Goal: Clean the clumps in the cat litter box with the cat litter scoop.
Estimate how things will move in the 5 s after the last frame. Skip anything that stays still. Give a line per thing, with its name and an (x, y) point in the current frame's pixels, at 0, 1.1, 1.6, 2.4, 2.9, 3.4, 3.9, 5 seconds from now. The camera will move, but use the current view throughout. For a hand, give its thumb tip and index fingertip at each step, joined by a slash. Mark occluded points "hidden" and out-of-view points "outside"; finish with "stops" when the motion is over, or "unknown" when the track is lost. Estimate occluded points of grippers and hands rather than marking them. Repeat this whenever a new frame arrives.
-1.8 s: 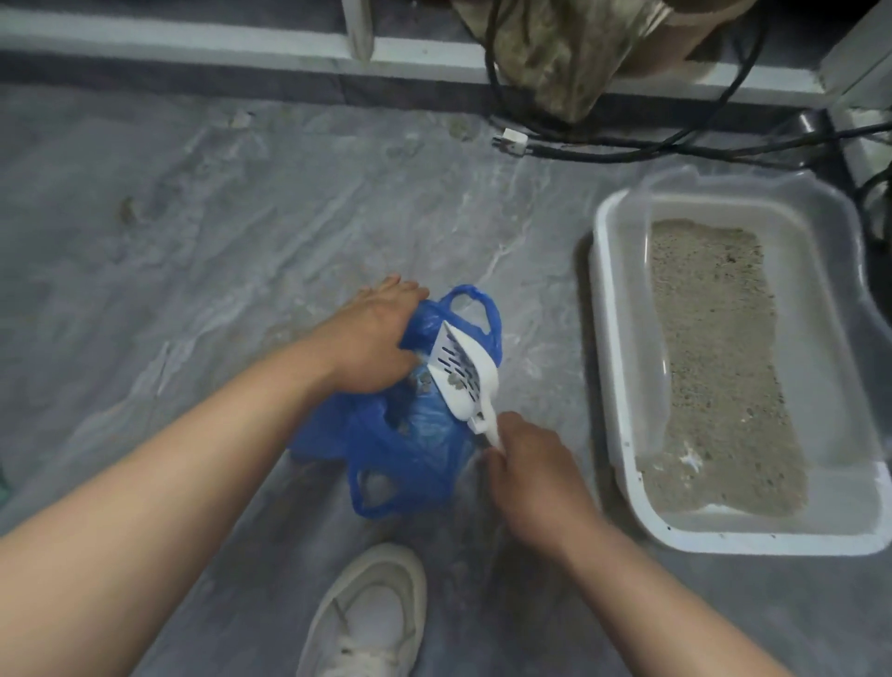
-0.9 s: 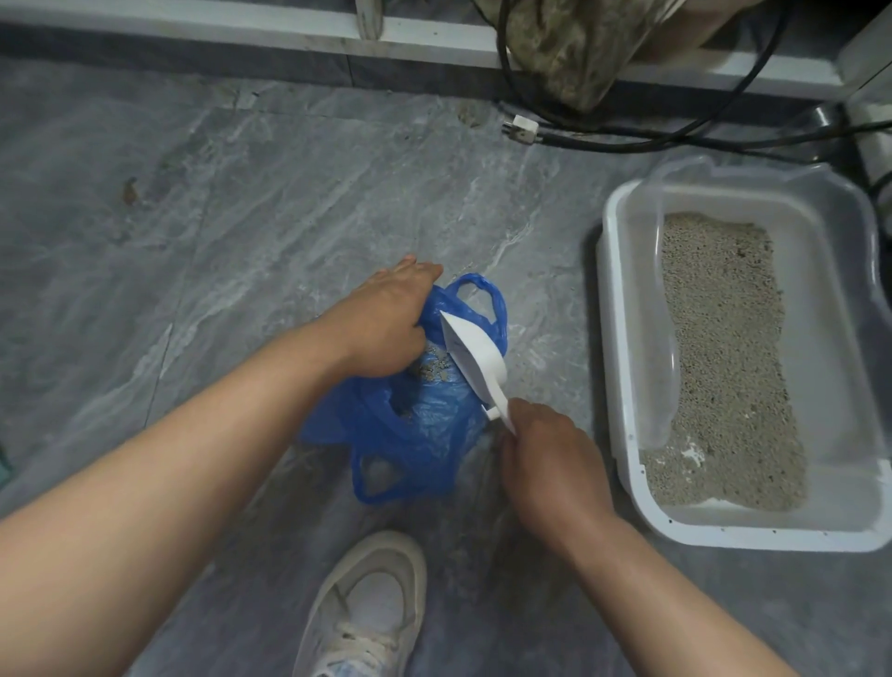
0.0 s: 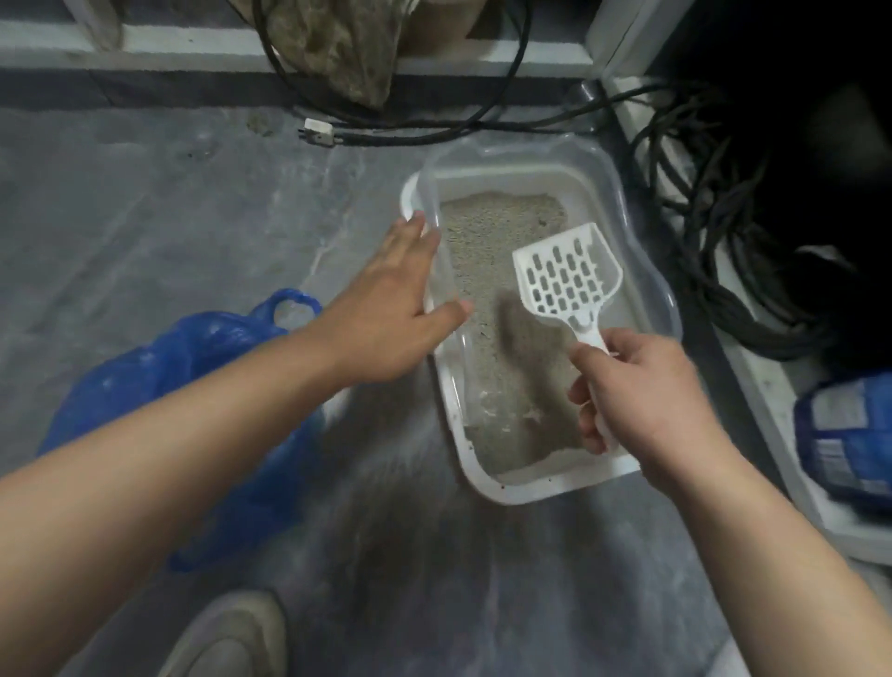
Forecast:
white slotted litter scoop: (574, 293) (494, 346) (467, 265) (482, 276) (516, 324) (500, 342) (509, 339) (355, 358)
left hand: (468, 300)/(432, 221) (481, 347)/(458, 251) (477, 353)/(463, 252) (477, 352)/(462, 258) (484, 356)/(467, 257) (482, 357)/(465, 260) (483, 359)/(466, 260) (247, 359)/(254, 273)
right hand: (578, 350)/(569, 368) (508, 364)/(504, 372) (457, 267)/(451, 284) (487, 299)/(481, 327) (516, 363)/(512, 392) (501, 383)/(496, 405) (515, 380)/(507, 399) (380, 447)/(363, 431)

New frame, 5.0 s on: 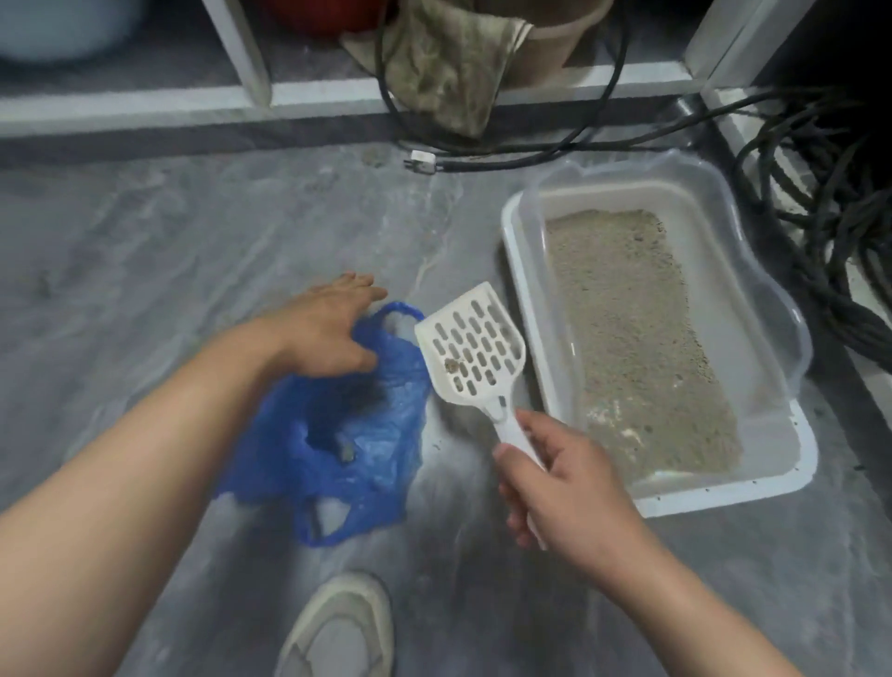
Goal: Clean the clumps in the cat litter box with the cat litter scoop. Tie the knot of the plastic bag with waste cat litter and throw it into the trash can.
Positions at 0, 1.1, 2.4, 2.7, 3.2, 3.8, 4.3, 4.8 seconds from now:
white slotted litter scoop: (478, 363) (387, 396) (412, 400) (453, 371) (674, 392) (622, 421) (768, 440) (768, 440)
blue plastic bag with handles: (341, 433) (338, 433) (335, 439) (341, 440) (335, 437) (335, 437) (338, 427) (299, 407)
left hand: (372, 362)/(378, 287) (323, 352)/(357, 307) (331, 354)/(363, 306) (356, 332)/(385, 281) (471, 376)/(512, 328) (449, 382)/(492, 339) (306, 414)/(272, 370) (267, 451)/(253, 452)
right hand: (500, 447)/(485, 430) (437, 452)/(436, 412) (447, 464)/(441, 440) (469, 441)/(466, 423) (677, 441)/(676, 469) (621, 441)/(653, 467) (426, 353)/(402, 305) (332, 339)/(357, 336)

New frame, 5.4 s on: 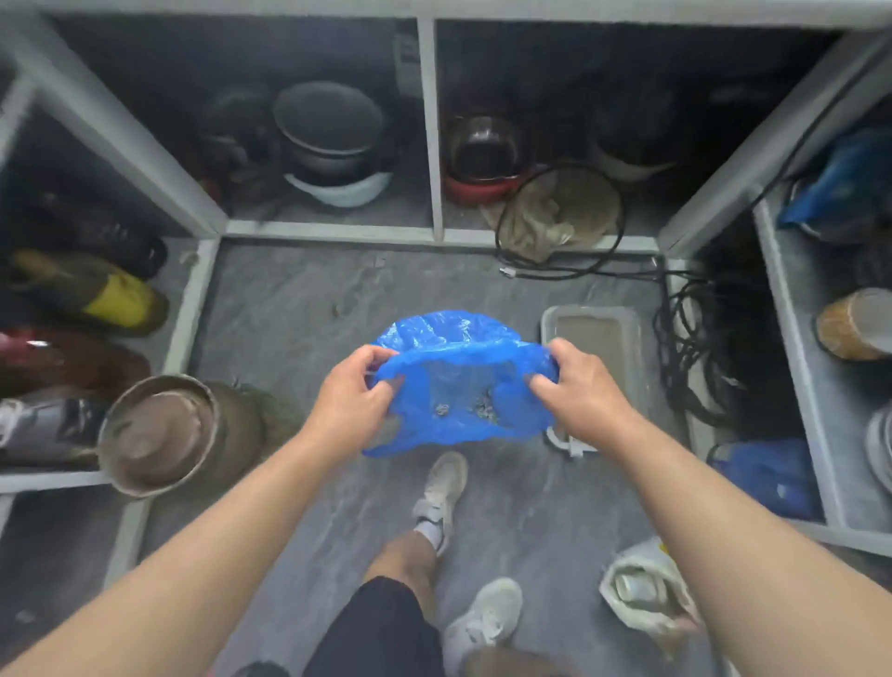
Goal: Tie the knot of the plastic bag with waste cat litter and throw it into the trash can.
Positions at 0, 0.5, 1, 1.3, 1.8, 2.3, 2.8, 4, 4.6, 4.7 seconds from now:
blue plastic bag with handles: (457, 388) (284, 479) outside (79, 106) (242, 94) (312, 83) (260, 72) (198, 434) hidden hidden
left hand: (395, 379)/(405, 372) (113, 403)/(141, 375) outside outside (89, 103)/(96, 56) (140, 57)/(167, 43) outside/(140, 5) outside/(8, 35) unknown
right hand: (535, 378)/(549, 382) (480, 521)/(491, 551) (168, 341)/(263, 332) (422, 218)/(406, 208) (507, 60)/(508, 67) (577, 38)/(575, 43) (518, 18)/(512, 5) outside unknown

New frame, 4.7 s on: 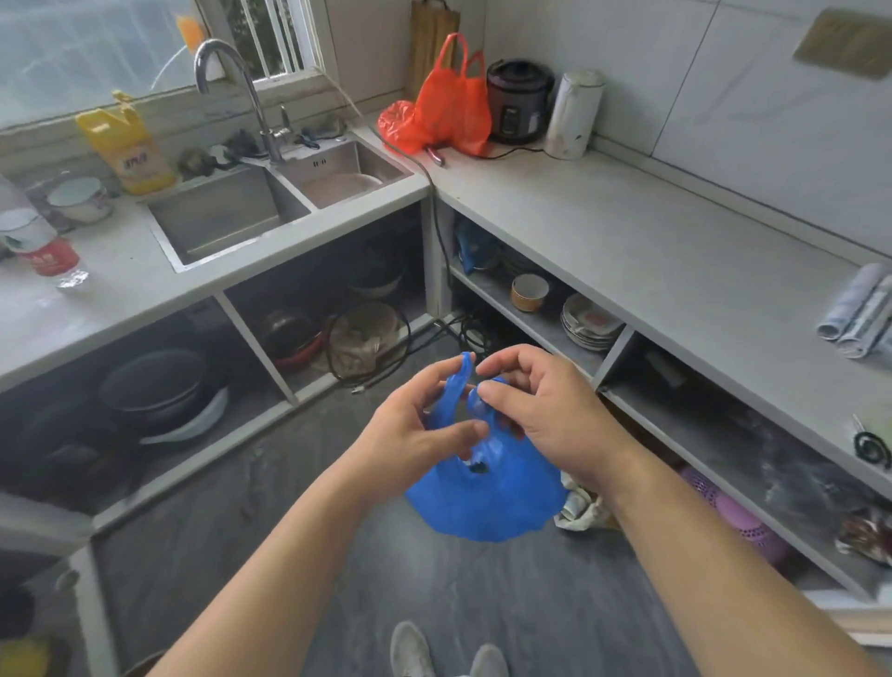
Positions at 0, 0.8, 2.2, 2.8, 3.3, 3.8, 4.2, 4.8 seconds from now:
blue plastic bag with handles: (485, 482) (364, 428) (381, 341) (391, 364) (386, 360) (387, 377) (397, 386) (392, 363)
left hand: (482, 430)/(472, 360) (356, 355)/(373, 359) (368, 295)/(345, 308) (376, 317)/(352, 327) (362, 314)/(350, 310) (345, 337)/(330, 319) (358, 329)/(341, 311) (321, 335)/(332, 336)
right hand: (483, 387)/(479, 376) (366, 348)/(363, 347) (399, 334)/(379, 329) (381, 315)/(378, 324) (391, 324)/(367, 316) (390, 300)/(368, 303) (368, 327)/(362, 331) (408, 299)/(409, 308)

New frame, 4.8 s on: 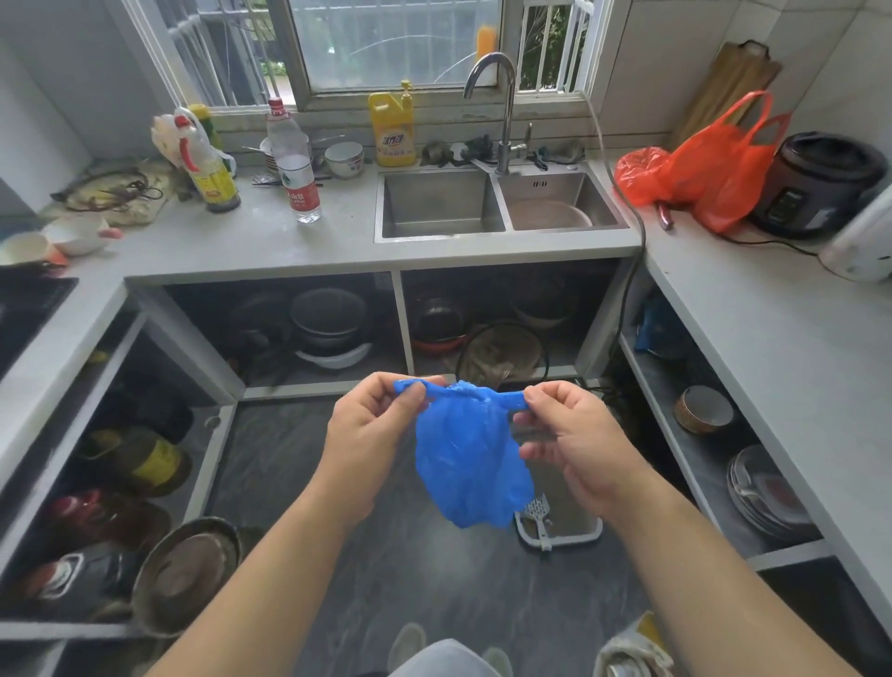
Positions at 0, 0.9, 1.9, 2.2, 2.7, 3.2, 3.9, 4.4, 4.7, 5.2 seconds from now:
blue plastic bag with handles: (471, 454) (468, 430) (343, 501) (246, 478) (202, 550) outside outside outside outside outside
left hand: (417, 390)/(427, 394) (348, 391)/(352, 390) (187, 458)/(188, 447) (181, 521)/(86, 471) (115, 618)/(78, 605) outside outside outside outside outside
right hand: (526, 392)/(523, 403) (578, 383)/(576, 392) (199, 465)/(197, 471) (49, 492)/(77, 502) outside outside unknown

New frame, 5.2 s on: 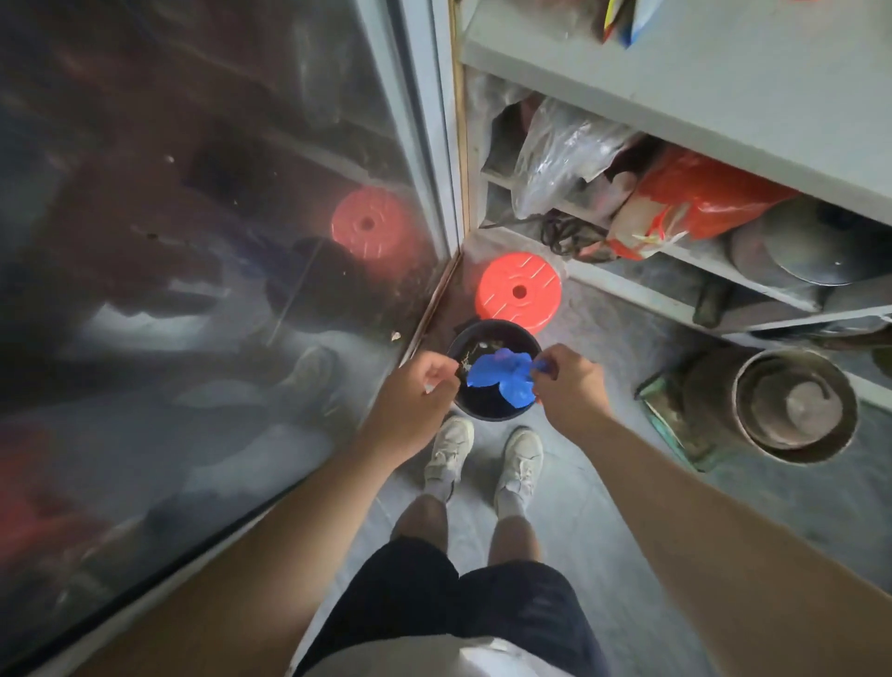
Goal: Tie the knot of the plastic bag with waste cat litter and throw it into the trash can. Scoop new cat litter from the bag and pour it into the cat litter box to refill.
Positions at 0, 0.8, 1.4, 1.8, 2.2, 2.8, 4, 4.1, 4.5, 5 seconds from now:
left hand: (451, 378)/(458, 369) (473, 404)/(476, 397) (615, 489)/(619, 463) (670, 670)/(682, 627) outside outside outside outside outside outside
right hand: (544, 377)/(534, 372) (558, 445)/(554, 439) (682, 541)/(692, 500) outside outside outside outside outside outside outside

